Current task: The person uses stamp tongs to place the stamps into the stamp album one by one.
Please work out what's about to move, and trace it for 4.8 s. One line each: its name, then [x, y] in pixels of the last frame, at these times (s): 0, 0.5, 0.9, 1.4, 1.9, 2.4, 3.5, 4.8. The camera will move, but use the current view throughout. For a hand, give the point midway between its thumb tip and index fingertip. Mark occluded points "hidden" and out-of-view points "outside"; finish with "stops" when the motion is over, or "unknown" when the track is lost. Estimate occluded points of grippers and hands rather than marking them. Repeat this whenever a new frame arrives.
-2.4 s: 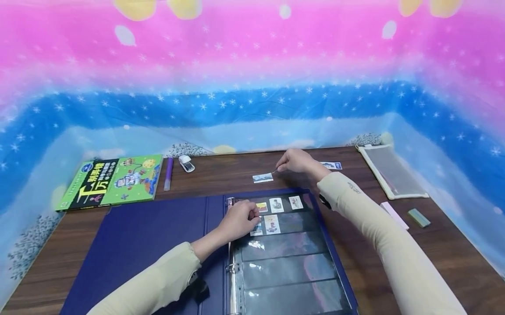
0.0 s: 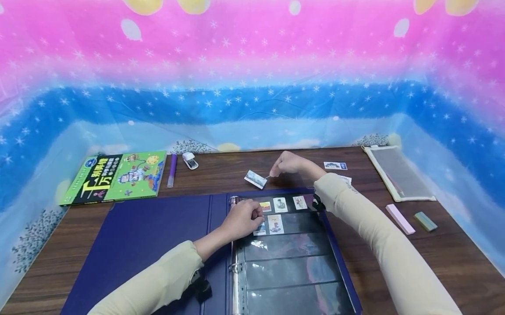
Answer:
metal stamp tongs: [268, 177] [297, 188] [306, 201] [307, 209] [307, 208] [336, 184] [351, 185] [295, 199]
wide blue-gray landscape stamp: [256, 179] [286, 196] [297, 213] [300, 221] stops
orange-yellow stamp: [342, 191] [342, 191] [342, 191] [342, 191] [342, 191] [342, 191] [342, 191] [283, 210]
left hand: [257, 216] [263, 215] [264, 216] [263, 216] [263, 216] [258, 222] [253, 244] [253, 239]
right hand: [267, 174] [292, 184] [299, 196] [300, 204] [302, 203] [330, 180] [344, 181] [291, 196]

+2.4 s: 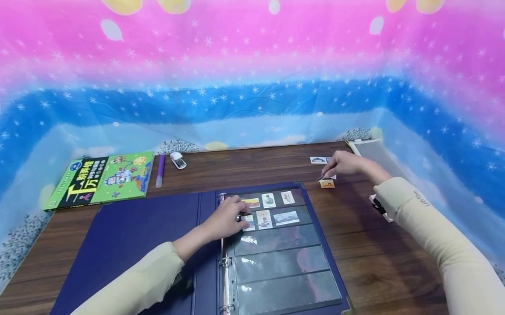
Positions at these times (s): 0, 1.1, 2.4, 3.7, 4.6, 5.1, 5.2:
metal stamp tongs: [321, 178] [336, 178] [282, 193] [260, 226] [263, 220] [334, 164] [339, 167]
orange-yellow stamp: [327, 184] [327, 184] [269, 204] [250, 239] [249, 244] stops
left hand: [246, 217] [241, 238] [242, 234] stops
right hand: [315, 175] [329, 175] [277, 190] [256, 222] [259, 213] [326, 165] [332, 165]

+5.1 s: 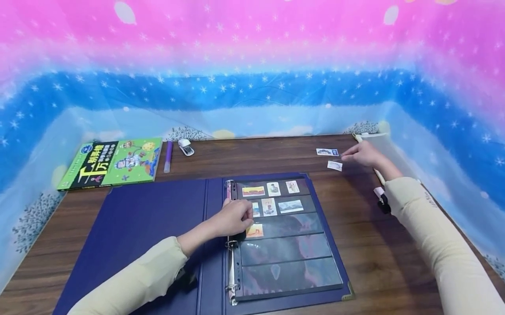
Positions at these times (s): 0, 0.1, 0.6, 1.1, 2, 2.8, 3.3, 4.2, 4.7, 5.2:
metal stamp tongs: [340, 157] [346, 160] [345, 163] [345, 166] [328, 166] [285, 205] [284, 212] [308, 168] [339, 147] [339, 152]
small white stamp with gray picture: [335, 165] [335, 165] [335, 165] [333, 168] [317, 168] [276, 214] [276, 225] [276, 229] stops
right hand: [332, 157] [338, 158] [339, 161] [338, 163] [323, 164] [280, 200] [278, 208] [304, 167] [334, 147] [334, 151]

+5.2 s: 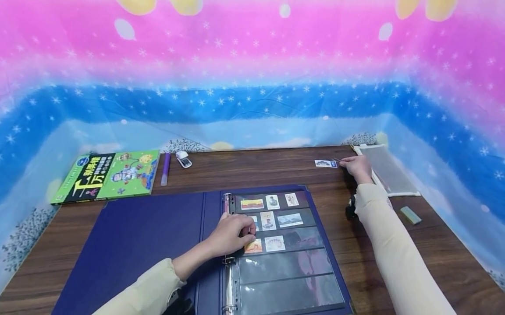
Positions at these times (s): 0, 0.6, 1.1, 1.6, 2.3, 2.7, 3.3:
metal stamp tongs: [338, 162] [338, 164] [335, 164] [320, 168] [314, 221] stops
wide white stamp with dark blue end: [325, 164] [325, 164] [319, 164] [301, 172] [297, 228] [300, 232] [302, 238]
left hand: [249, 233] [249, 233] [249, 233] [253, 231] [268, 229] stops
right hand: [333, 161] [333, 164] [330, 163] [316, 168] [310, 217] [311, 218] [307, 217]

